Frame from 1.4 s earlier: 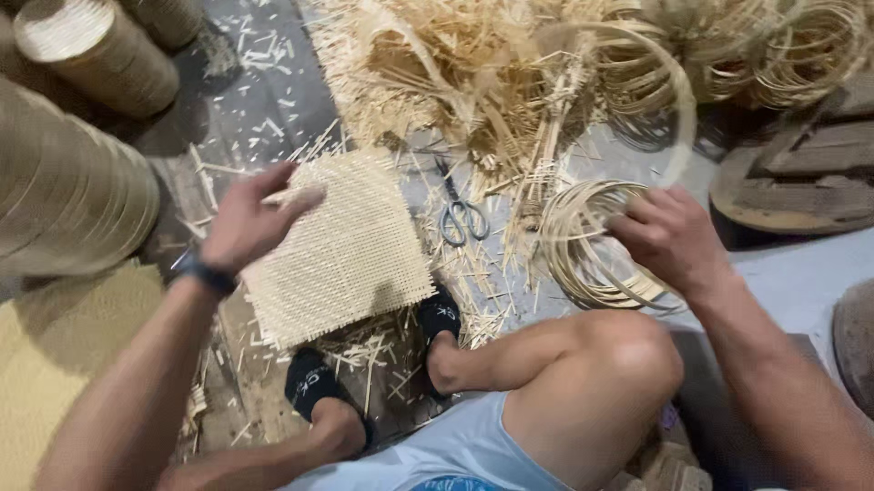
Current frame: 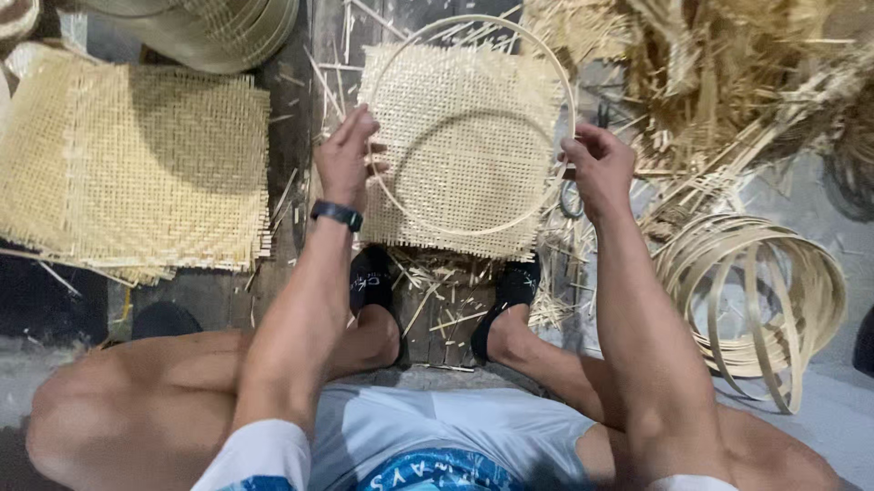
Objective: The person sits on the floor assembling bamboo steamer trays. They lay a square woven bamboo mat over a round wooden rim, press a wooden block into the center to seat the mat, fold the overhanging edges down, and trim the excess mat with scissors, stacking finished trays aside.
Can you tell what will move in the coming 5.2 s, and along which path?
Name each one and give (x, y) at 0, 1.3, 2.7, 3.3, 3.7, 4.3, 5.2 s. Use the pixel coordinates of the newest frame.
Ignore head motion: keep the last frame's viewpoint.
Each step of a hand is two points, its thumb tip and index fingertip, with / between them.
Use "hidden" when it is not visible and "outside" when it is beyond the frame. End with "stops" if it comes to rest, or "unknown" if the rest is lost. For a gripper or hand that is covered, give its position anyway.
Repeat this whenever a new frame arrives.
thin bamboo hoop: (470, 125) (456, 148) (451, 150) (451, 167) (445, 148) (465, 144) (464, 144)
woven bamboo mat: (460, 150) (460, 150) (451, 152) (450, 170) (443, 154) (464, 148) (465, 145)
left hand: (367, 124)/(361, 111) (377, 139)/(371, 127) (460, 62)/(458, 70) (457, 68)/(435, 87) (404, 31)/(403, 25) (384, 84)/(396, 115) (379, 95)/(385, 124)
right hand: (564, 142)/(569, 127) (532, 148)/(538, 148) (475, 84)/(482, 50) (517, 103)/(509, 130) (417, 46)/(430, 63) (413, 68)/(435, 71) (540, 130)/(531, 148)

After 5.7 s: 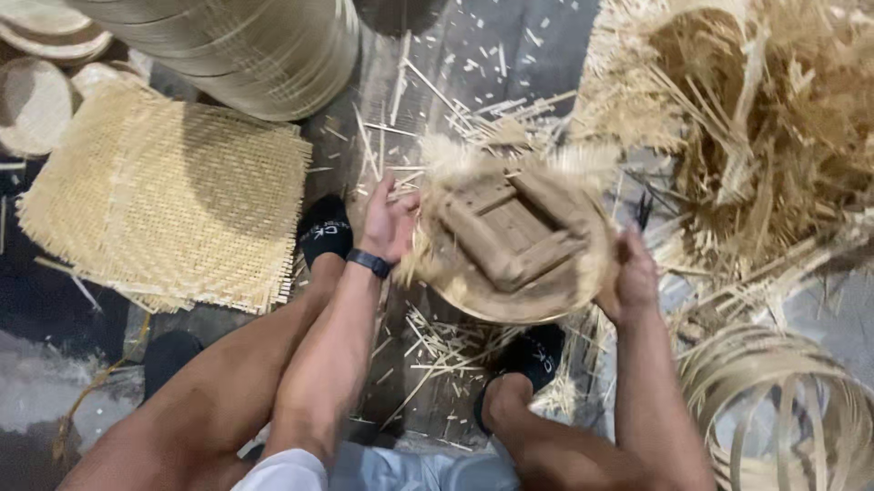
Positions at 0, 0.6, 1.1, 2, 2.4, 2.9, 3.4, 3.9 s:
thin bamboo hoop: (513, 245) (488, 258) (483, 266) (482, 246) stops
woven bamboo mat: (511, 232) (491, 249) (487, 262) (486, 250) (485, 252) stops
round wooden block: (513, 237) (489, 256) (483, 265) (482, 246) stops
metal scissors: (642, 225) (642, 225) (632, 259) (585, 284) (588, 273) (584, 278) (594, 275) (628, 269)
left hand: (392, 173)/(420, 188) (462, 266)/(434, 217) (524, 279)/(487, 226) (533, 279)/(531, 250) (527, 293)/(533, 263) (523, 300)/(529, 272) (522, 302)/(530, 274) (496, 316)/(513, 294)
right hand: (633, 226)/(598, 227) (502, 254)/(522, 206) (609, 280)/(638, 278) (571, 301)/(593, 300) (576, 285)/(602, 279) (573, 292)/(590, 285) (591, 291)/(603, 301) (590, 286)/(584, 303)

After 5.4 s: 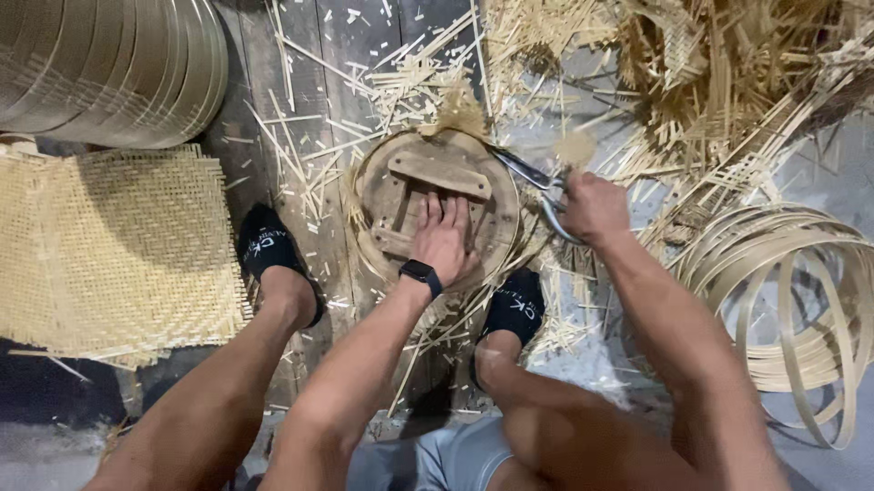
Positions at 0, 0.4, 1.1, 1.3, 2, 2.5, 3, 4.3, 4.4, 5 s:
thin bamboo hoop: (437, 211) (429, 218) (437, 218) (435, 220) (432, 223) (428, 220) (427, 218) (423, 223) stops
round wooden block: (437, 211) (429, 218) (437, 219) (435, 220) (432, 223) (428, 220) (427, 218) (423, 223) stops
metal scissors: (544, 184) (537, 187) (530, 178) (560, 207) (520, 181) (541, 187) (509, 172) (492, 161) (508, 172) (618, 133)
left hand: (478, 247)/(458, 194) (446, 264)/(458, 214) (491, 238)/(450, 177) (488, 245)/(453, 183) (471, 269)/(460, 194) (445, 288)/(475, 218) (489, 238)/(440, 197) (416, 289)/(448, 247) (411, 280)/(445, 253) (425, 271)/(434, 252)
right hand: (541, 205)/(570, 199) (539, 197)/(562, 186) (535, 196)/(569, 182) (562, 231)/(592, 211) (540, 201)/(555, 189) (542, 203)/(567, 193) (524, 197)/(549, 173) (526, 179)/(527, 164) (541, 188)/(542, 172) (594, 135)/(617, 165)

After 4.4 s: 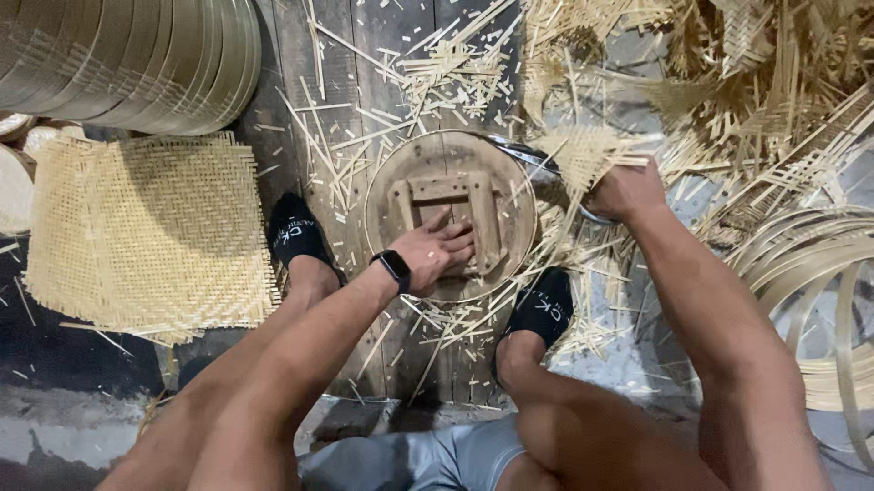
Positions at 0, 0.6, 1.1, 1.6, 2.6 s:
thin bamboo hoop: (451, 215) (449, 219) (451, 226) (450, 222) (455, 184)
round wooden block: (451, 215) (449, 220) (452, 230) (450, 225) (455, 185)
metal scissors: (544, 165) (668, 125) (670, 173) stops
left hand: (437, 274)/(473, 247) (452, 265)/(461, 246) (483, 139)/(468, 145) (402, 146)/(395, 147) (426, 258)/(421, 255)
right hand: (577, 183)/(580, 165) (639, 127)/(663, 159) (530, 221)/(530, 224) (526, 240)/(536, 236) (524, 219)/(545, 208)

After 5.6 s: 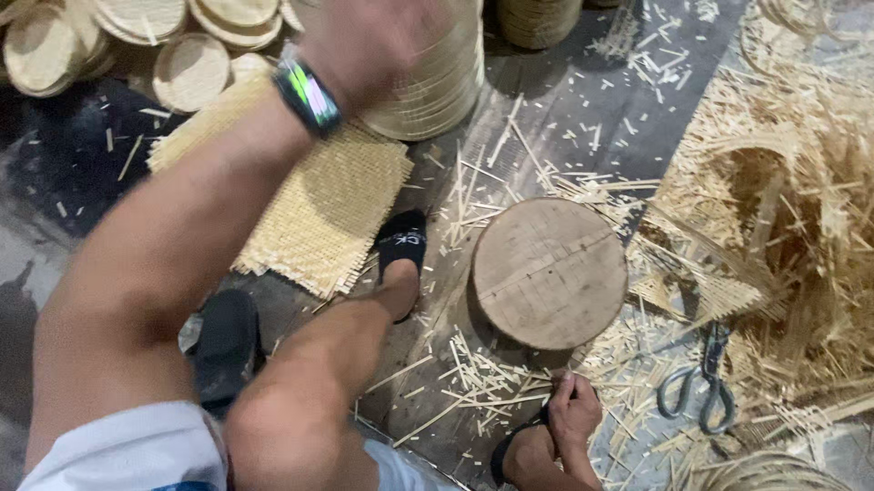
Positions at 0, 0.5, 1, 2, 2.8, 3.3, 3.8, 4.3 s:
stack of woven bamboo mats: (300, 191) (300, 191) (260, 171) (244, 163) (220, 211) (234, 219) stops
yellow tie strip: hidden outside outside outside outside (24, 270) outside (360, 282)
right hand: (568, 369)/(560, 372) (563, 377)/(559, 369) (554, 394)/(549, 384) (555, 397)/(551, 392) (549, 388)/(552, 375) (558, 390)/(554, 381) (559, 391)/(566, 379) (546, 351)/(544, 310)

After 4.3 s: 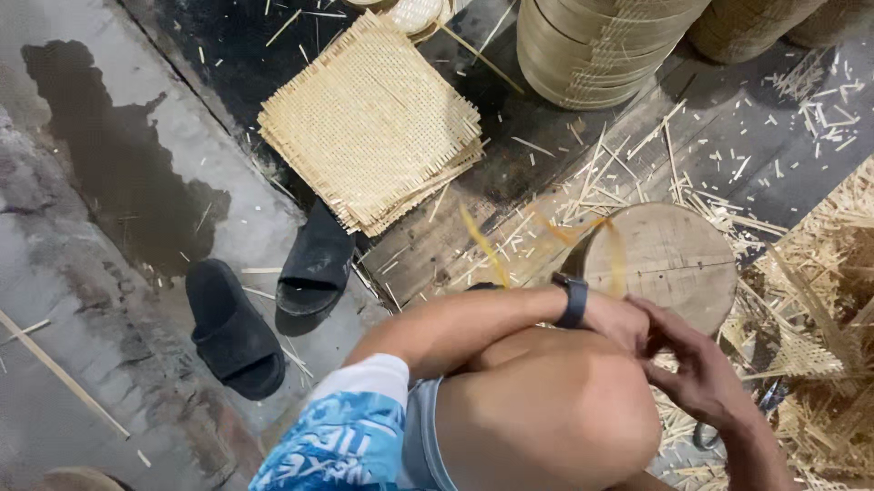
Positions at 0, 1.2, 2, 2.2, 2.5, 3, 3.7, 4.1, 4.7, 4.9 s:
woven bamboo mat: (367, 120) (373, 128) (696, 209) (670, 293) (640, 296) (654, 299) (649, 301) (655, 296) (701, 325) (664, 293)
left hand: (626, 351)/(615, 347) (414, 175)/(390, 147) (600, 270)/(611, 259) (583, 353)/(593, 347) (572, 267)/(560, 239) (578, 246)/(571, 238) (550, 239)/(567, 234) (574, 254)/(564, 243) (611, 317)/(611, 309) (579, 249)/(575, 234)
right hand: (643, 361)/(651, 322) (660, 445)/(648, 439) (691, 406)/(666, 395) (731, 391)/(703, 370) (666, 364)/(667, 363) (669, 368)/(711, 373) (685, 377)/(703, 363) (613, 331)/(641, 308) (601, 341)/(627, 321) (613, 329)/(643, 304)

